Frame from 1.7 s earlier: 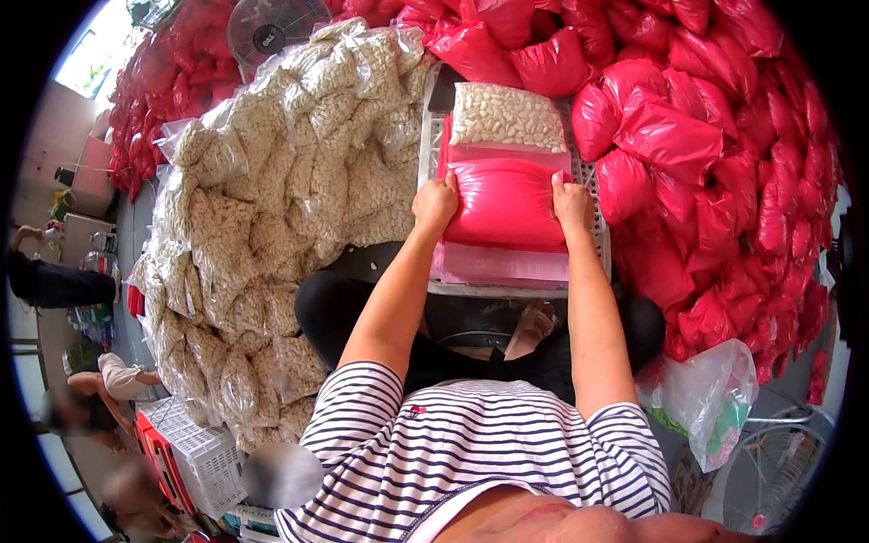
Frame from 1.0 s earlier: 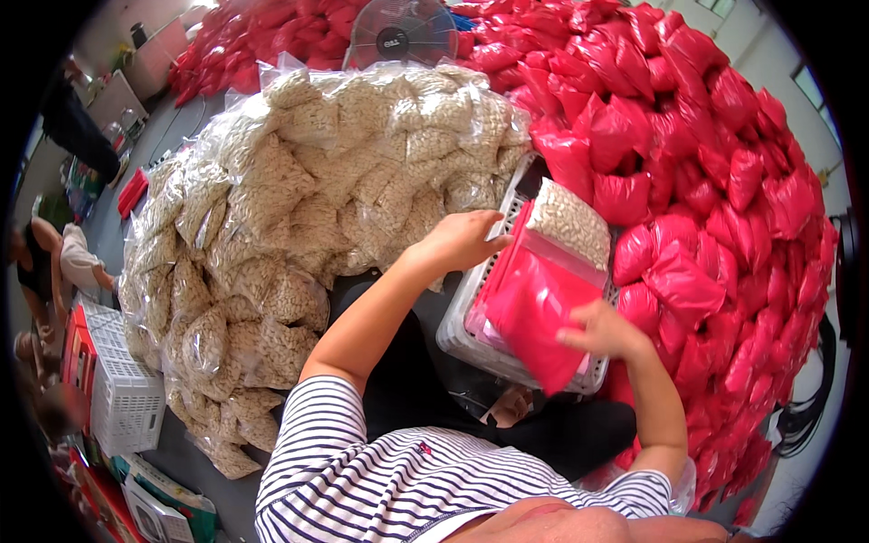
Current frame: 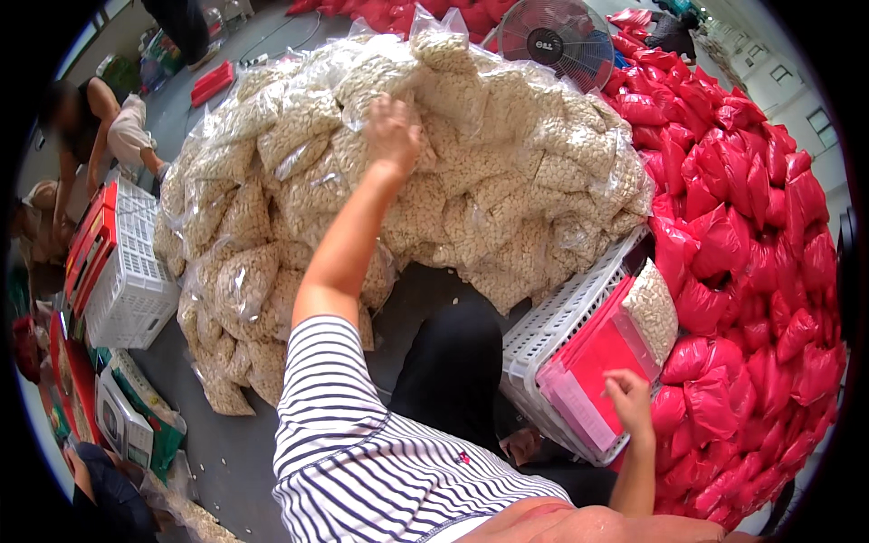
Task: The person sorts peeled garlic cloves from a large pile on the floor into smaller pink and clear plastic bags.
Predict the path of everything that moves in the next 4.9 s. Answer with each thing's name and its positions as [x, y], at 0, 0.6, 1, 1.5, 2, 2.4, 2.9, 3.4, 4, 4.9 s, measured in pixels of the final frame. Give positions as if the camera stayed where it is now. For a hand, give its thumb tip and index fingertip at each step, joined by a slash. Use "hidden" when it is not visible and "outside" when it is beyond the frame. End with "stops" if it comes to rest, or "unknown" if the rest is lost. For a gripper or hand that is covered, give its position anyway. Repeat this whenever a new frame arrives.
clear bag of garlic cloves: [377, 87] [457, 85] [611, 406] [611, 418] [590, 446] [604, 413] [617, 403] hidden hidden hidden
pink plastic mailer bag: [600, 369] [600, 369] [600, 369] [600, 369] [618, 380] [632, 380] [629, 372] [676, 345] [610, 400] [608, 400]
left hand: [423, 131]/[408, 106] [452, 70]/[433, 65] [588, 407]/[589, 407] [623, 387]/[624, 376] [596, 381]/[600, 378] [616, 381]/[620, 378] [602, 379]/[619, 354] [676, 313]/[674, 307] [540, 385]/[528, 396] [544, 390]/[592, 389]
right hand: [610, 383]/[607, 377] [585, 420]/[575, 414] [627, 389]/[619, 378] [602, 403]/[643, 398] [588, 437]/[592, 413] [571, 422]/[607, 406] [606, 411]/[629, 405] [703, 377]/[705, 368] [570, 479]/[575, 474] [621, 477]/[636, 464]

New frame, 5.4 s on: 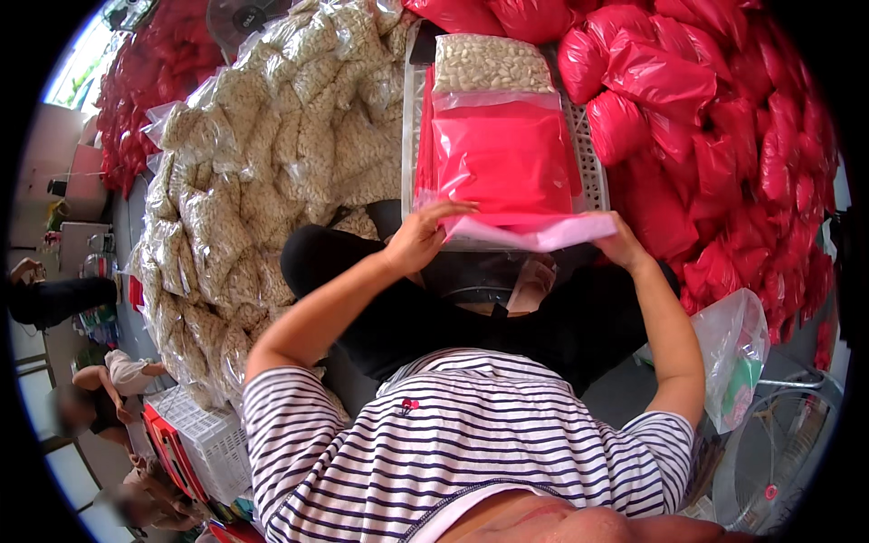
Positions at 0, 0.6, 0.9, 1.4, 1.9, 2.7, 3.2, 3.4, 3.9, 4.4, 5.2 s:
pink plastic mailer bag: [502, 166] [500, 139] [501, 154] [498, 159] [395, 141] hidden hidden hidden hidden hidden hidden
clear bag of garlic cloves: hidden hidden hidden hidden [302, 265] [340, 254] [321, 123] [483, 167] [535, 169] [561, 162] [517, 165]
left hand: [456, 229]/[471, 213] [430, 107]/[429, 123] [442, 135]/[441, 146] [474, 167]/[459, 133] [262, 244]/[267, 240] [335, 256]/[326, 263] [353, 148]/[342, 137] [498, 207]/[500, 196] [491, 153]/[472, 140] [505, 147]/[493, 144] [482, 145]/[482, 138]
right hand: [578, 233]/[568, 223] [562, 109]/[572, 131] [550, 140]/[563, 155] [525, 126]/[529, 133] [349, 23]/[367, 25] [531, 164]/[525, 162] [558, 188]/[542, 189] [564, 155]/[556, 156] [563, 148]/[564, 141] [578, 119]/[590, 120] [517, 166]/[524, 120]

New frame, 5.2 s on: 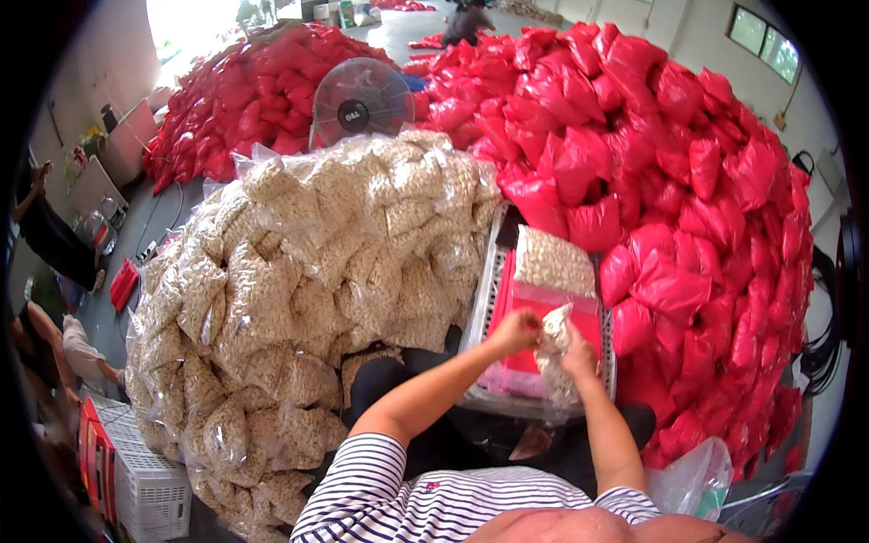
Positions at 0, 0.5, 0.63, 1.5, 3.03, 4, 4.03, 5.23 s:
clear bag of garlic cloves: [557, 353] [618, 371] [593, 381] [566, 379] [551, 358] [557, 351] [558, 354] hidden
pink plastic mailer bag: [532, 319] [532, 319] [542, 334] [554, 327] [557, 318] [557, 316] [558, 317] [547, 338]
left hand: [542, 334]/[543, 329] [541, 368]/[545, 352] [548, 372]/[553, 359] [561, 343]/[559, 339] [525, 356]/[523, 348] [525, 335]/[523, 332] [525, 337]/[522, 334] [503, 377]/[492, 370]
right hand: [558, 353]/[573, 319] [631, 372]/[636, 354] [606, 381]/[610, 360] [550, 396]/[566, 364] [594, 348]/[597, 343] [594, 342]/[595, 330] [595, 344]/[596, 332] [583, 393]/[591, 385]

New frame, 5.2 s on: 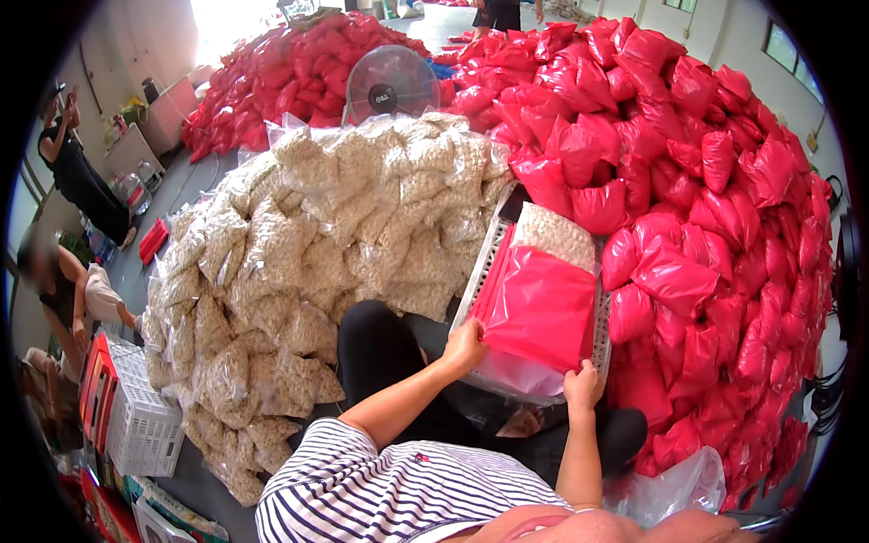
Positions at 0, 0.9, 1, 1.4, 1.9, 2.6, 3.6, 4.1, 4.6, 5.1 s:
pink plastic mailer bag: [539, 310] [539, 324] [536, 320] [538, 319] [542, 323] [549, 305] [538, 306] [523, 362] hidden hidden
left hand: [488, 341]/[479, 334] [467, 337]/[483, 355] [461, 336]/[481, 355] [464, 342]/[474, 358] [474, 342]/[510, 333] [514, 278]/[501, 292] [531, 306]/[525, 276] [469, 235]/[468, 236] [400, 205]/[405, 208] [322, 297]/[300, 272]
right hand: [571, 372]/[581, 366] [494, 372]/[494, 365] [478, 364]/[478, 357] [478, 387]/[489, 386] [590, 392]/[587, 370] [597, 315]/[596, 333] [558, 300]/[578, 290] [523, 327]/[543, 329] [482, 11]/[481, 15] [547, 345]/[544, 342]

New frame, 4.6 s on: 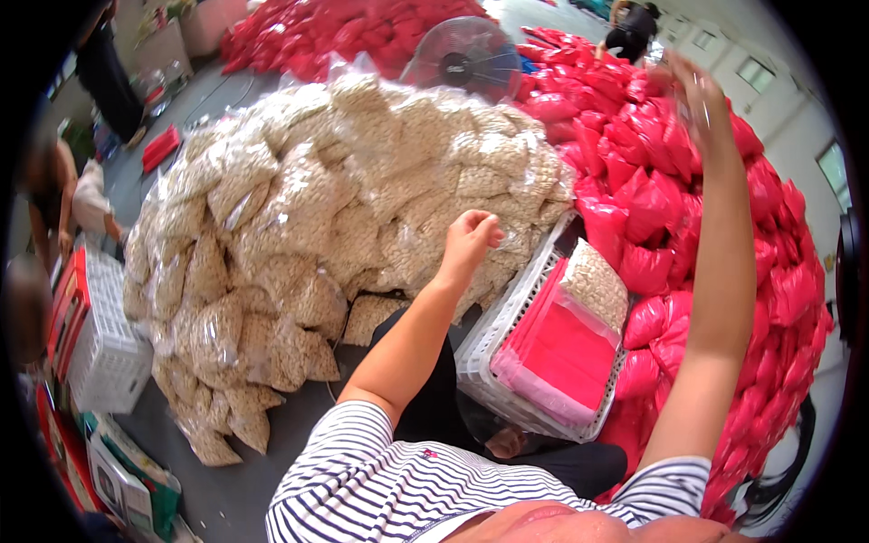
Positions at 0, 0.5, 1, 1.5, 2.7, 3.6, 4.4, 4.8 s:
clear bag of garlic cloves: [304, 190] [304, 190] [320, 193] [572, 373] [570, 425] [577, 390] hidden hidden
pink plastic mailer bag: [563, 353] [563, 353] [563, 353] [563, 353] [587, 363] [587, 355] [559, 372] [562, 373]
left hand: [496, 216]/[498, 219] [353, 266]/[337, 234] [325, 179]/[324, 179] [534, 398]/[553, 392] [576, 366]/[577, 361] [557, 368]/[565, 335] [498, 399]/[498, 371] [495, 376]/[502, 397]
right hand: [678, 71]/[666, 68] [578, 399]/[574, 394] [578, 422]/[574, 417] [594, 384]/[589, 378] [575, 408]/[577, 395] [592, 400]/[607, 391] [583, 445]/[588, 435] [513, 423]/[518, 415]

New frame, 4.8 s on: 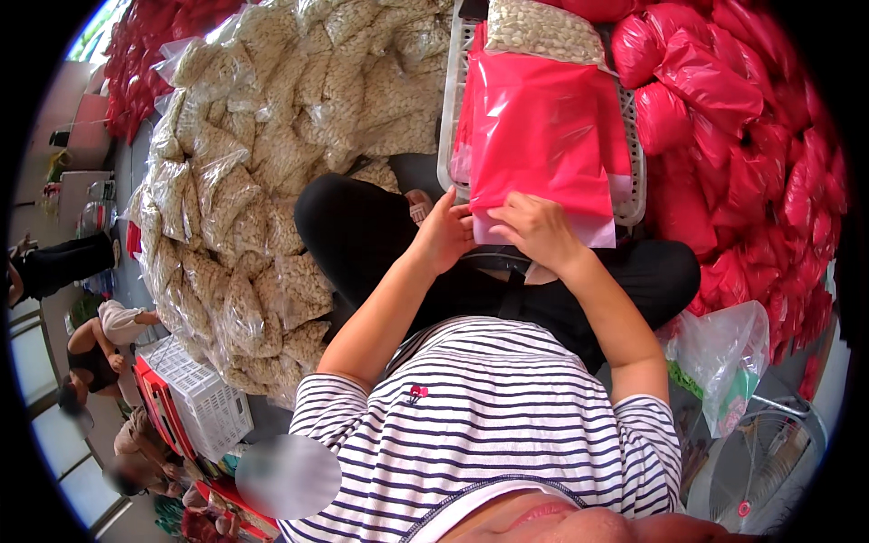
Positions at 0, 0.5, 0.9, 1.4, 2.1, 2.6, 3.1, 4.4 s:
pink plastic mailer bag: [539, 143] [544, 143] [544, 143] [552, 130] [538, 125] [537, 156] hidden hidden
left hand: [454, 188]/[484, 206] [452, 218]/[449, 194] [467, 195]/[509, 166] [486, 149]/[482, 153] [481, 88]/[466, 87] [445, 129]/[440, 104] [337, 121]/[334, 112] [525, 75]/[506, 79]
right hand: [502, 232]/[502, 220] [575, 322]/[578, 321] [630, 208]/[617, 179] [611, 175]/[607, 171] [589, 107]/[602, 123] [544, 163]/[557, 167] unknown

